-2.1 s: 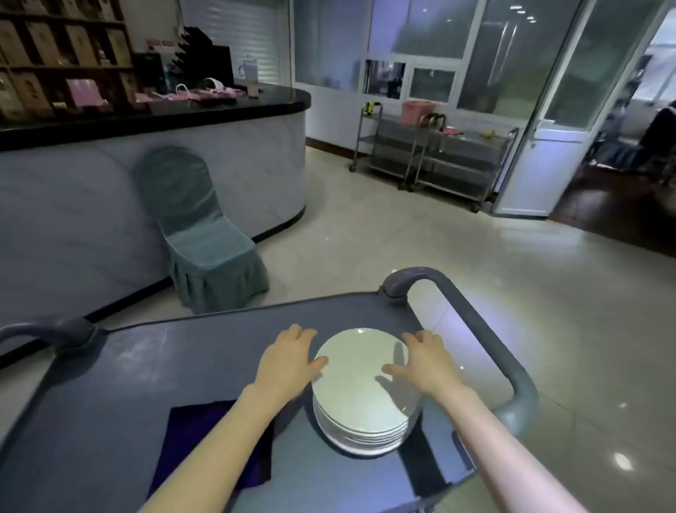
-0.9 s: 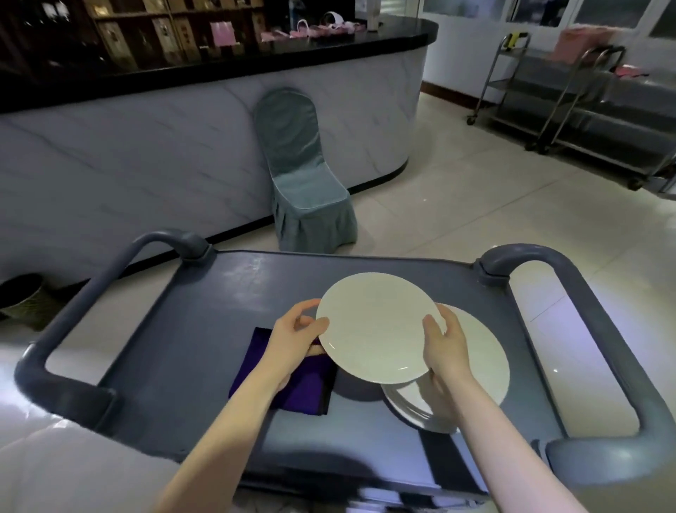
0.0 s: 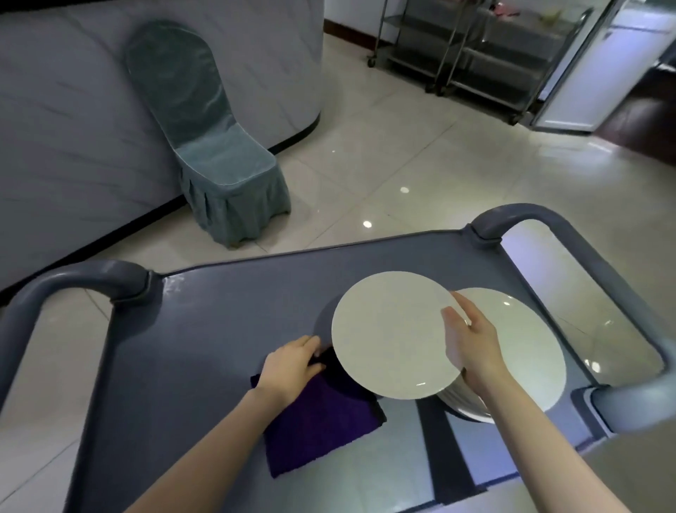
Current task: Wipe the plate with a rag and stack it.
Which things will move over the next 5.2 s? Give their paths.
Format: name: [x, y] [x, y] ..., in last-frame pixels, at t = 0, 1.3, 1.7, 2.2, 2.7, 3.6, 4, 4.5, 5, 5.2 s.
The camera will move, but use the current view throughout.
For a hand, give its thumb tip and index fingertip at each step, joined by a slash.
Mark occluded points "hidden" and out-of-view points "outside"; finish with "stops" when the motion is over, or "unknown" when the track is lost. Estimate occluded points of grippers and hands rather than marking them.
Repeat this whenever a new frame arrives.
white round plate: [399, 335] [314, 323] [319, 318] [315, 330] [309, 322] [333, 315] [325, 321] [354, 351] [363, 337] [364, 362]
purple and gray rag: [317, 413] [282, 347] [257, 338] [288, 348] [301, 345] [285, 359] [311, 365] [300, 379] [291, 384] [295, 389]
left hand: [322, 358]/[315, 353] [324, 371]/[349, 337] [293, 319]/[295, 281] [323, 311]/[326, 269] [345, 314]/[347, 269] [317, 309]/[309, 268] [364, 332]/[360, 285] [345, 283]/[324, 277] [302, 288]/[293, 305] [339, 296]/[321, 304]
right hand: [446, 310]/[440, 294] [364, 282]/[348, 292] [368, 273]/[352, 286] [360, 281]/[344, 298] [361, 278]/[344, 275] [385, 269]/[369, 278] [378, 282]/[362, 279] [354, 285]/[336, 282] [376, 273]/[361, 264] [348, 289]/[333, 287]

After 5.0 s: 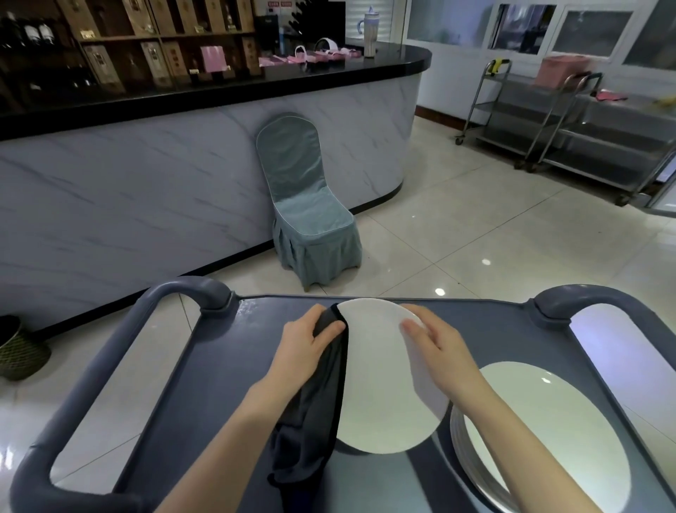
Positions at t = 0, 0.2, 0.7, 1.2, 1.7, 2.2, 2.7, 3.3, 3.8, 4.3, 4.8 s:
white round plate: [384, 376] [379, 397] [383, 394] [363, 349] [379, 369] [383, 366] [378, 383] [368, 374] [373, 361] [375, 362] [377, 355]
purple and gray rag: [313, 400] [313, 402] [311, 406] [306, 405] [302, 397] [302, 398] [302, 402] [297, 397] [300, 400] [302, 401] [303, 391]
left hand: [340, 322]/[328, 333] [369, 334]/[351, 336] [351, 329]/[337, 341] [304, 321]/[304, 351] [328, 315]/[312, 342] [336, 313]/[320, 336] [339, 321]/[327, 340] [341, 312]/[327, 328] [319, 317]/[307, 345] [320, 318]/[307, 346] [324, 303]/[315, 327]
right hand: [404, 319]/[390, 307] [375, 327]/[361, 321] [384, 326]/[369, 321] [410, 317]/[407, 308] [398, 304]/[394, 319] [398, 300]/[393, 313] [388, 314]/[382, 326] [378, 315]/[386, 328] [416, 314]/[413, 338] [404, 303]/[405, 328] [400, 291]/[422, 320]

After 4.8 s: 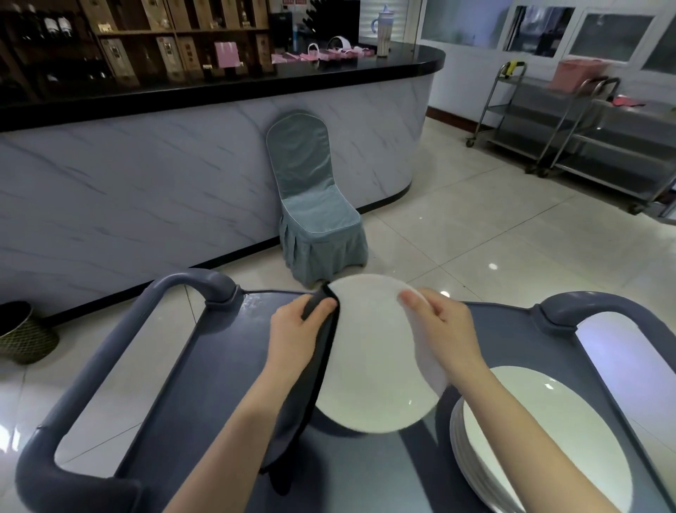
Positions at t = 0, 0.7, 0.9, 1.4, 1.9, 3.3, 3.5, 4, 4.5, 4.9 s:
white round plate: [378, 353] [380, 377] [385, 353] [387, 381] [382, 398] [350, 331] [366, 360] [359, 319] [349, 320] [351, 334]
purple and gray rag: [303, 386] [311, 391] [316, 396] [316, 400] [312, 409] [320, 409] [300, 400] [324, 400] [300, 397] [306, 386]
left hand: [328, 299]/[318, 323] [355, 315]/[339, 332] [331, 309]/[317, 336] [349, 324]/[334, 342] [350, 338]/[332, 351] [295, 326]/[307, 346] [322, 308]/[315, 329] [309, 332]/[322, 341] [291, 304]/[299, 323] [314, 286]/[326, 307]
right hand: [404, 290]/[425, 321] [376, 312]/[406, 329] [411, 294]/[431, 324] [382, 315]/[403, 338] [376, 332]/[397, 356] [405, 313]/[396, 328] [381, 301]/[378, 300] [414, 302]/[396, 320] [370, 380]/[353, 340] [342, 361]/[330, 332]

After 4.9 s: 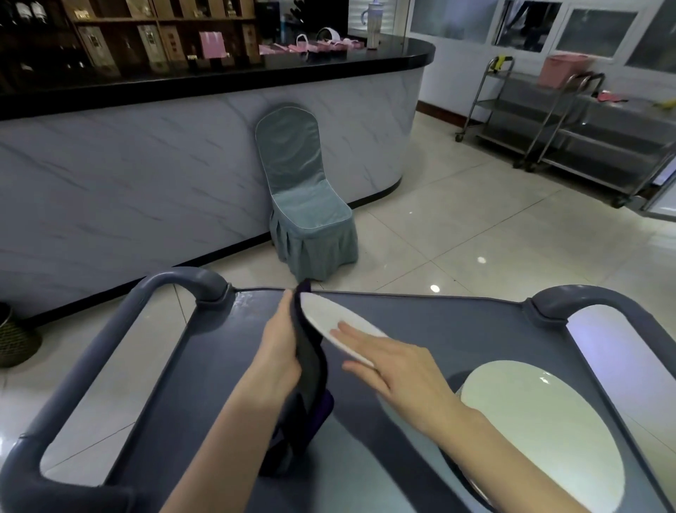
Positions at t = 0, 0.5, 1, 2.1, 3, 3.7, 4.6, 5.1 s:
white round plate: [349, 332] [367, 334] [378, 352] [374, 327] [390, 345] [402, 326] [410, 328] [430, 359]
purple and gray rag: [303, 386] [340, 346] [352, 368] [340, 363] [336, 396] [349, 376] [351, 400] [377, 403]
left hand: [310, 285]/[322, 305] [375, 319]/[373, 273] [373, 305]/[372, 267] [396, 357]/[404, 303] [359, 311]/[351, 275] [401, 363]/[400, 311] [411, 373]/[402, 322] [409, 316]/[403, 282]
right hand: [340, 361]/[327, 331] [402, 291]/[367, 310] [394, 306]/[372, 336] [426, 302]/[396, 298] [428, 305]/[400, 327] [452, 291]/[421, 303] [458, 297]/[430, 303] [461, 320]/[432, 337]

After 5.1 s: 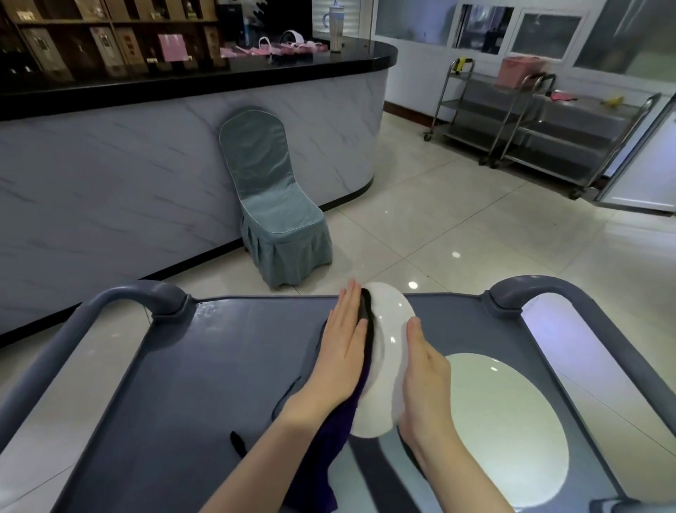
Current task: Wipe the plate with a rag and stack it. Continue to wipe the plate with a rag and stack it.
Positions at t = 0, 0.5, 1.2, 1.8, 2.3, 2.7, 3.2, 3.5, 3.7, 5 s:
white round plate: [378, 360] [409, 322] [292, 376] [216, 375] [211, 383] stops
white round plate: [496, 429] [496, 429] [496, 429] [496, 429] [496, 429] [496, 429] [496, 429] [478, 431] [475, 430] [357, 388]
purple and gray rag: [333, 407] [340, 431] [313, 442] stops
left hand: [361, 317]/[355, 283] [371, 378]/[364, 336] [241, 384]/[238, 365] [171, 392]/[165, 369] [153, 407]/[167, 379] [212, 371]/[222, 357] [431, 390]/[421, 369] [429, 399]/[428, 376] [426, 399]/[426, 377] [283, 444]/[279, 425]
right hand: [407, 318]/[379, 337] [436, 289]/[449, 332] [268, 436]/[255, 395] [267, 387]/[258, 361] [259, 387]/[256, 368] [288, 372]/[286, 363] [500, 409]/[516, 382] [525, 431]/[544, 397] [524, 430]/[547, 402] [385, 362]/[379, 345]

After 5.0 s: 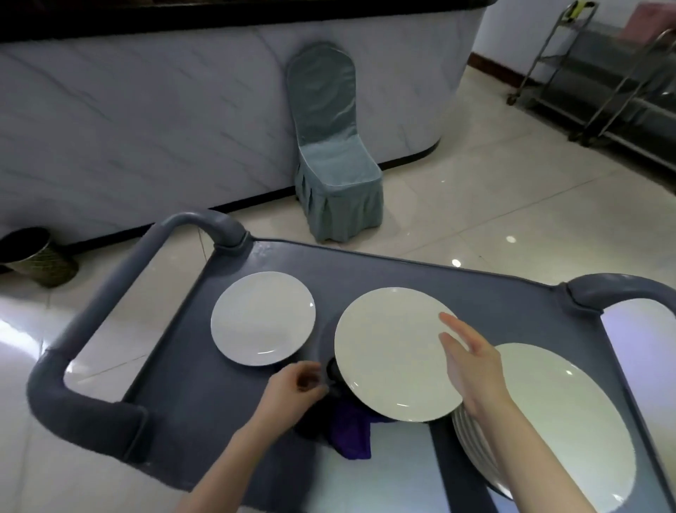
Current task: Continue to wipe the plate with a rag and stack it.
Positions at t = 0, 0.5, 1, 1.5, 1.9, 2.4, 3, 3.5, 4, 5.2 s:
white round plate: [402, 353] [397, 363] [398, 358] [389, 352] [401, 346] [390, 341] [388, 333] [402, 331] [414, 324] [433, 329]
purple and gray rag: [338, 418] [331, 420] [309, 357] [372, 348] [377, 360] [362, 354] [351, 355] [358, 358] [331, 344] [370, 335]
left hand: [325, 388]/[322, 370] [312, 429]/[293, 415] [310, 305]/[297, 319] [369, 337]/[383, 320] [392, 385]/[411, 366] [403, 371]/[429, 331] [397, 315]/[409, 291] [418, 360]/[431, 317] [398, 359]/[405, 313] [422, 351]/[432, 306]
right hand: [441, 335]/[438, 317] [434, 340]/[433, 320] [438, 333]/[435, 311] [436, 327]/[433, 302] [455, 330]/[459, 299] [451, 318]/[438, 302] [450, 311]/[439, 291] [469, 310]/[459, 290] [486, 301]/[473, 283] [513, 307]/[502, 286]

